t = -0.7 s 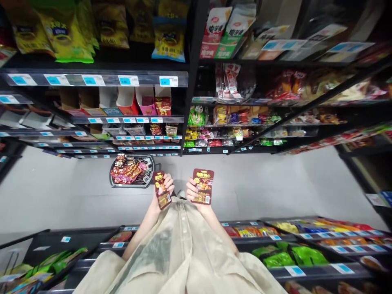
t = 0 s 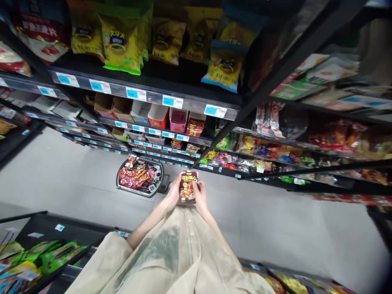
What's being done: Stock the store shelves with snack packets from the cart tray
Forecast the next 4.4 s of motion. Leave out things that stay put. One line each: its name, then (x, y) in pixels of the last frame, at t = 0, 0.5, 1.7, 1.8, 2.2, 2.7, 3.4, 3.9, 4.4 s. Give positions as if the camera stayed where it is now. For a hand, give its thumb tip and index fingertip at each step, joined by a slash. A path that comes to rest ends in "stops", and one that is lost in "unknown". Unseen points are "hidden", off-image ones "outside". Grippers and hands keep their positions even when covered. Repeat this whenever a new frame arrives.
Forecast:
dark red snack packet: (188, 187) (179, 171) (181, 165) (179, 164) (182, 158) (178, 146) stops
left hand: (183, 174)/(188, 176) (178, 180)/(178, 170) (176, 165)/(176, 165) (175, 165)/(175, 164) (177, 158)/(176, 157) (182, 157)/(182, 151) (184, 153)/(182, 147) (183, 153)/(181, 147) (183, 160)/(182, 153)
right hand: (194, 181)/(197, 186) (183, 169)/(187, 164) (182, 166)/(184, 164) (180, 167)/(182, 164) (180, 159)/(183, 158) (180, 147)/(181, 143) (180, 145)/(185, 142) (180, 146)/(181, 145) (179, 144)/(182, 144)

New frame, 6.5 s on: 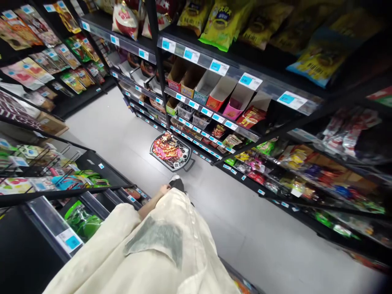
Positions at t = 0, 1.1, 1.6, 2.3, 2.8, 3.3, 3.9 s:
small white and black snack packet: hidden hidden hidden (177, 163) (176, 165) (171, 170) (169, 163)
left hand: (174, 187)/(172, 185) (143, 155)/(146, 156) (148, 159)/(150, 161) (162, 186)/(161, 182) (155, 191)/(155, 185) (155, 182)/(155, 181) (171, 165)/(173, 161)

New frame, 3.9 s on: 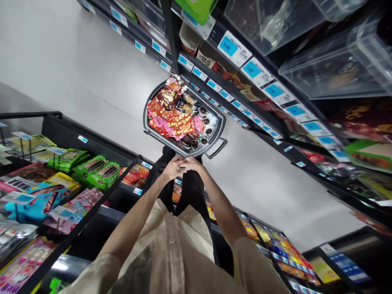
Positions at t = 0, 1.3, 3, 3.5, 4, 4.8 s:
small white and black snack packet: (182, 167) (169, 158) (223, 248) hidden hidden outside
small white and black snack packet: hidden (203, 143) (256, 276) outside outside outside
left hand: (186, 170)/(189, 163) (167, 151)/(170, 154) (226, 237)/(238, 234) unknown
right hand: (180, 166)/(185, 167) (197, 148)/(200, 144) (258, 285)/(239, 287) unknown

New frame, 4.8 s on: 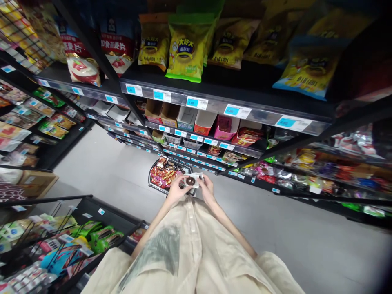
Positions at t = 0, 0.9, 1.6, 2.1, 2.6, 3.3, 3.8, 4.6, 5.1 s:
small white and black snack packet: (183, 184) (186, 179) (185, 183) (181, 181) (183, 180) (187, 181) (163, 183) (144, 180) (154, 174)
small white and black snack packet: (192, 180) (202, 179) (200, 180) (196, 178) (210, 178) (199, 177) (186, 160) hidden hidden
left hand: (191, 187)/(190, 178) (182, 179)/(187, 184) (180, 179)/(188, 178) (177, 176)/(186, 176) (179, 173)/(185, 181) (185, 183)/(186, 176) (161, 188)/(159, 179) (139, 178)/(145, 179) (148, 171)/(156, 172)
right hand: (197, 179)/(197, 176) (205, 179)/(207, 174) (197, 184)/(206, 180) (197, 181)/(197, 177) (210, 175)/(203, 178) (200, 181)/(202, 175) (184, 163)/(189, 160) unknown

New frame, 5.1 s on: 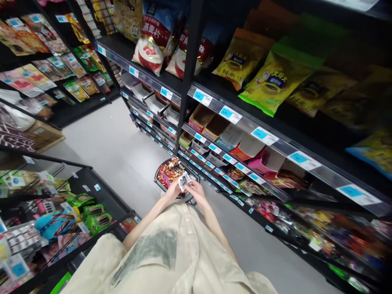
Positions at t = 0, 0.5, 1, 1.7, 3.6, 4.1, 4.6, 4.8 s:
small white and black snack packet: (184, 181) (177, 181) (176, 184) (197, 168) hidden hidden hidden hidden
left hand: (180, 177)/(185, 179) (178, 183)/(177, 175) (174, 186)/(176, 178) (171, 191)/(172, 186) (167, 213)/(165, 211) unknown
right hand: (187, 184)/(186, 181) (182, 183)/(180, 179) (179, 185)/(179, 181) (194, 172)/(197, 172) (196, 213)/(194, 213) (192, 202)/(189, 202) (183, 195)/(182, 195) (181, 197)/(180, 196)

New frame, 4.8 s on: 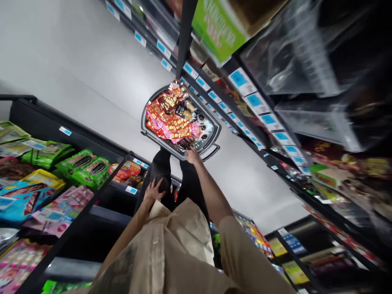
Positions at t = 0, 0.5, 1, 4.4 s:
small white and black snack packet: hidden (188, 145) (190, 142) (251, 292)
left hand: (165, 192)/(161, 179) (165, 193)/(161, 180) (164, 197)/(162, 184) outside/(256, 278)
right hand: (186, 156)/(184, 152) (188, 150)/(187, 146) (186, 144)/(193, 143) outside/(253, 284)

